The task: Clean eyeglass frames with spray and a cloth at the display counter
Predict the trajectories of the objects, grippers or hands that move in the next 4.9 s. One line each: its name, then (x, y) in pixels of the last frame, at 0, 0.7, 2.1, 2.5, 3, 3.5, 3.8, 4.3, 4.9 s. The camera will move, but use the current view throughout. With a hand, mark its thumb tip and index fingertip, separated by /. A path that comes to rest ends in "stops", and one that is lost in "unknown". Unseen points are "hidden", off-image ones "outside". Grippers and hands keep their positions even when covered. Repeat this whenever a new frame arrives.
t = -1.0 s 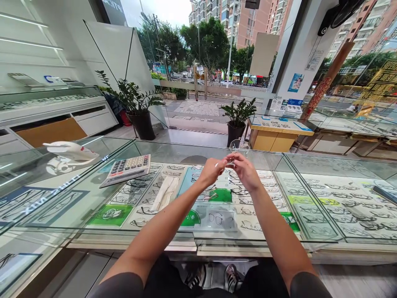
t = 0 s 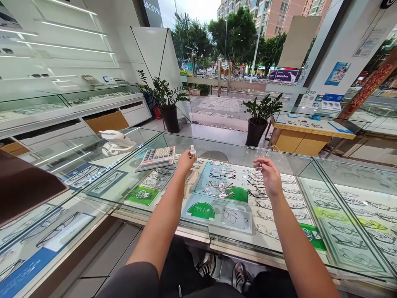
clear thin-rimmed eyeglasses: (265, 156) (271, 156) (275, 134) (258, 137) (255, 136) (250, 141) (250, 141) (252, 141) (261, 133)
beige cleaning cloth: (185, 183) (185, 185) (243, 147) (244, 143) (249, 139) (246, 142) (246, 145) (246, 146) (250, 156)
left hand: (197, 157)/(194, 155) (190, 180)/(186, 178) (238, 134)/(238, 134) (248, 133)/(243, 132) (252, 135)/(245, 136) (255, 140)/(251, 142) (249, 132)/(248, 143) (250, 132)/(248, 140) (253, 136)/(257, 146)
right hand: (262, 165)/(258, 161) (267, 164)/(263, 160) (272, 145)/(264, 143) (258, 141)/(252, 148) (253, 145)/(248, 153) (250, 148)/(244, 157) (249, 148)/(244, 158) (248, 148)/(244, 158) (265, 138)/(259, 143)

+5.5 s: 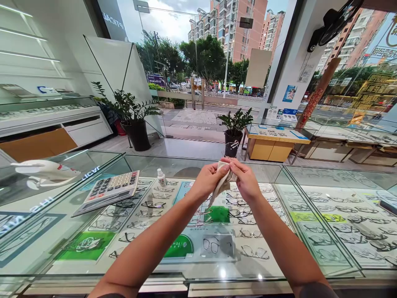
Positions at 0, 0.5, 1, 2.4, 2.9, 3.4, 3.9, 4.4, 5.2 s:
clear thin-rimmed eyeglasses: (231, 157) (231, 158) (230, 159) (232, 164) (234, 170) (227, 161) (225, 156) stops
beige cleaning cloth: (221, 179) (224, 176) (227, 175) (195, 161) (212, 175) (198, 166) (193, 161) stops
left hand: (232, 166)/(231, 172) (235, 170)/(235, 170) (237, 177)/(237, 170) (205, 153)/(199, 168) (233, 181)/(227, 161) (225, 168)/(211, 154) (220, 162)/(205, 152) stops
right hand: (230, 163)/(223, 161) (230, 163)/(223, 163) (232, 163)/(225, 164) (241, 167)/(239, 175) (241, 175)/(242, 184) (246, 165)/(245, 154) (235, 166)/(245, 153) stops

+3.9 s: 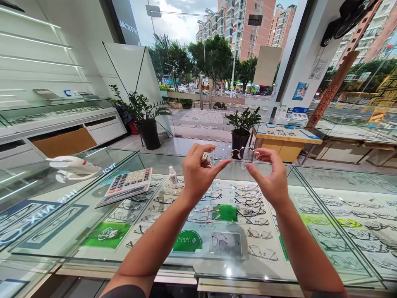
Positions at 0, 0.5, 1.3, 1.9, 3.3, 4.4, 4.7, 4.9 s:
clear thin-rimmed eyeglasses: (236, 154) (235, 155) (234, 155) (233, 152) (240, 165) (263, 201) (263, 205) hidden
beige cleaning cloth: (205, 159) (206, 160) (206, 159) (208, 164) (220, 168) (247, 203) hidden hidden
left hand: (232, 160)/(216, 150) (231, 160)/(215, 149) (230, 158)/(216, 147) (229, 160)/(214, 148) (242, 169)/(233, 152) (263, 205)/(260, 206) (260, 214)/(256, 215) (256, 220)/(255, 220)
right hand: (247, 164)/(256, 152) (247, 163)/(258, 155) (247, 163)/(257, 155) (258, 159)/(258, 155) (246, 164)/(246, 168) (266, 217)/(262, 207) (297, 221)/(304, 243) (295, 223)/(307, 247)

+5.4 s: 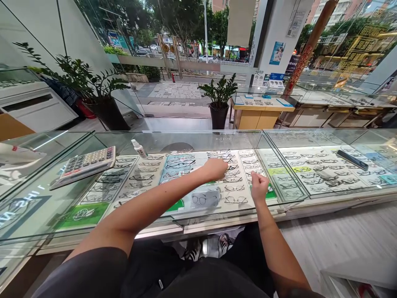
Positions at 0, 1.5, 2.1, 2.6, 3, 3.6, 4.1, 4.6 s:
beige cleaning cloth: hidden (153, 137) (159, 136) (155, 134) (155, 133) (146, 127) (158, 123) (135, 141)
black-rimmed eyeglasses: (221, 157) (179, 121) (184, 120) (181, 123) (181, 122) (163, 109) (182, 114) (187, 117)
left hand: (221, 173)/(221, 174) (176, 114)/(178, 121) (182, 119)/(185, 124) (180, 122)/(182, 128) (181, 121)/(184, 127) (162, 106)/(166, 111) (178, 119)/(183, 120) (153, 135)/(154, 139)
right hand: (252, 171)/(258, 185) (180, 121)/(184, 124) (196, 119)/(199, 122) (210, 111)/(209, 108) (186, 126)/(184, 125) (195, 130)/(197, 134) (177, 133)/(180, 115) (177, 134)/(175, 125)

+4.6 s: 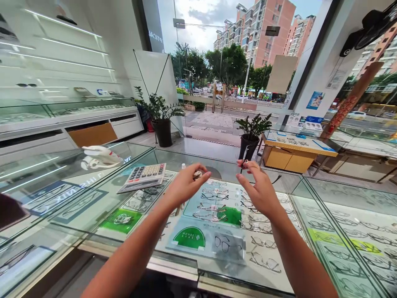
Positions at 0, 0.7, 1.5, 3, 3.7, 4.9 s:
small white spray bottle: (183, 167) (181, 174) (222, 150) (227, 162) (232, 161) (177, 171)
beige cleaning cloth: (198, 174) hidden hidden (169, 203) stops
black-rimmed eyeglasses: (246, 161) (251, 162) (253, 158) (243, 161) (253, 157) (248, 164)
left hand: (213, 172)/(209, 173) (185, 179)/(177, 174) (216, 135)/(224, 156) (237, 156)/(226, 174) (239, 160)/(231, 171) (181, 176)/(178, 172)
right hand: (235, 176)/(233, 165) (246, 170)/(240, 169) (251, 162)/(242, 163) (245, 161)/(235, 167) (255, 157)/(245, 160) (250, 163)/(238, 168)

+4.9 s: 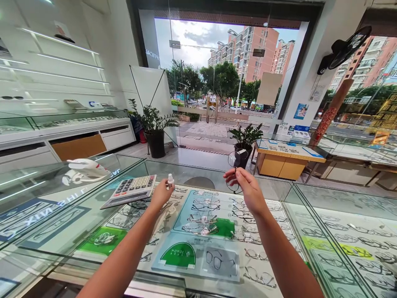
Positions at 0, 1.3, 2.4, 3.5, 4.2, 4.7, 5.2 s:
beige cleaning cloth: (163, 214) (148, 213) (218, 174) (222, 162) (221, 168) (221, 167) (219, 170)
black-rimmed eyeglasses: (234, 171) (231, 174) (233, 173) (229, 173) (228, 175) (227, 175) (225, 172)
left hand: (174, 186)/(171, 182) (162, 203)/(160, 204) (222, 161)/(214, 163) (228, 164)/(223, 162) (231, 167)/(228, 170) stops
right hand: (236, 171)/(225, 176) (231, 173)/(222, 179) (233, 174)/(226, 180) (228, 174)/(221, 180) (227, 178)/(222, 187) (226, 177)/(224, 181) (227, 177)/(225, 182)

